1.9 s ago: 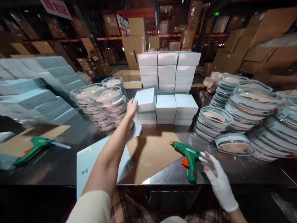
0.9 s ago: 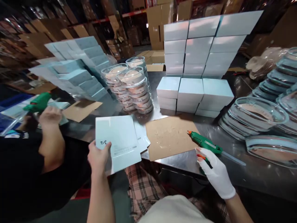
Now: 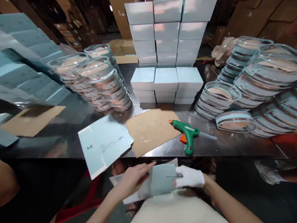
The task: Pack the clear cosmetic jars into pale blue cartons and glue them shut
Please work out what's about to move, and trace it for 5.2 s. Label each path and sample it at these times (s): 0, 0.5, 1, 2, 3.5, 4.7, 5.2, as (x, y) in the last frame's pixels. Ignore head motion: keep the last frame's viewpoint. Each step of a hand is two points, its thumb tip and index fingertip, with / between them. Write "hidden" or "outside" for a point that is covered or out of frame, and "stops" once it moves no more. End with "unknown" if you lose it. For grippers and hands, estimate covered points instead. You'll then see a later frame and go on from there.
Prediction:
pale blue carton: (155, 181) (168, 163) (170, 162) (167, 166) (168, 171) (155, 142) (165, 148)
green glue gun: (187, 132) (187, 132) (187, 132) (198, 150) (190, 133) stops
clear round jar: (235, 122) (235, 122) (235, 122) (235, 122) (235, 122) (237, 122) (214, 113)
left hand: (151, 180)/(158, 163) (152, 177)/(142, 155) unknown
right hand: (173, 184)/(170, 185) (182, 175)/(183, 147) (184, 155)/(188, 143) (188, 157)/(186, 151) (188, 163)/(170, 148) (236, 120)/(241, 113) (226, 112)/(217, 93)

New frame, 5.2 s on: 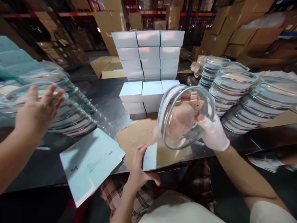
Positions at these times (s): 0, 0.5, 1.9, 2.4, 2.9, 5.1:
pale blue carton: (155, 155) (158, 154) (160, 171) (158, 169) (153, 167) (173, 82)
pale blue carton: (90, 162) (90, 162) (90, 162) (90, 162) (90, 162) (139, 168)
green glue gun: (176, 137) (176, 137) hidden (181, 154) (174, 138) (174, 136)
clear round jar: (186, 116) (155, 156) hidden hidden hidden hidden
left hand: (160, 170)/(148, 144) (140, 179)/(144, 161) (154, 161)/(151, 155) (151, 163)/(147, 158) (145, 164)/(140, 160) (129, 174)/(130, 171)
right hand: (195, 115)/(190, 101) (175, 165)/(170, 144) unknown

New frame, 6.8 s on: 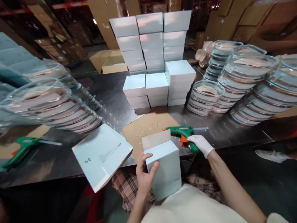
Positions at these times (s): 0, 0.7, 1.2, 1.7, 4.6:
pale blue carton: (162, 166) (169, 161) (163, 163) (167, 169) (160, 145)
green glue gun: (183, 133) (175, 159) (183, 130) (179, 129) (179, 129)
left hand: (155, 161)/(151, 157) (165, 155)/(160, 151) (156, 157)/(151, 153) (155, 160)/(145, 151) (152, 160)/(144, 151)
right hand: (184, 138)/(188, 141) (175, 159)/(175, 160) (182, 133)/(180, 141) (172, 139)/(166, 137) (171, 133)/(172, 127)

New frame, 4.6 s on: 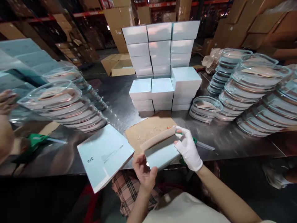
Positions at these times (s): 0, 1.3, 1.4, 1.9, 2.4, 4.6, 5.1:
pale blue carton: (161, 151) (166, 170) (165, 172) (162, 173) (163, 175) (160, 80) (160, 80)
green glue gun: (193, 141) (175, 168) (178, 163) (181, 137) (179, 136) stops
left hand: (153, 166)/(145, 156) (162, 163)/(159, 158) (160, 164)/(157, 159) (151, 163)/(149, 159) (146, 161)/(137, 151) (146, 180)/(148, 166) (156, 186)/(146, 167)
right hand: (173, 140)/(175, 133) (175, 172)/(176, 171) (179, 169)/(182, 170) (181, 138)/(182, 146) (181, 162)/(166, 149) unknown

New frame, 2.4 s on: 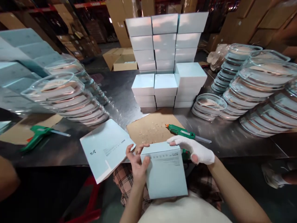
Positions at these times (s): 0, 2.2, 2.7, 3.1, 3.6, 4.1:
pale blue carton: (165, 170) (164, 75) stops
green glue gun: (182, 133) (182, 133) (182, 133) (182, 133) (181, 134) (196, 145)
left hand: (148, 156)/(139, 146) (147, 174)/(150, 161) (157, 181)/(147, 162) (156, 175)/(153, 161) (160, 167)/(157, 159) (160, 155)/(157, 148)

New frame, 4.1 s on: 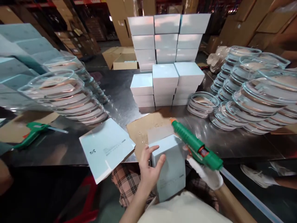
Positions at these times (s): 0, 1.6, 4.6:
green glue gun: (197, 146) (181, 132) (181, 132)
clear round jar: (204, 101) (204, 101) (164, 149)
left hand: (161, 154)/(157, 147) (155, 158)/(154, 152) (154, 165)/(151, 149)
right hand: (186, 155)/(184, 150) (176, 161)/(168, 150) (190, 153)/(181, 134)

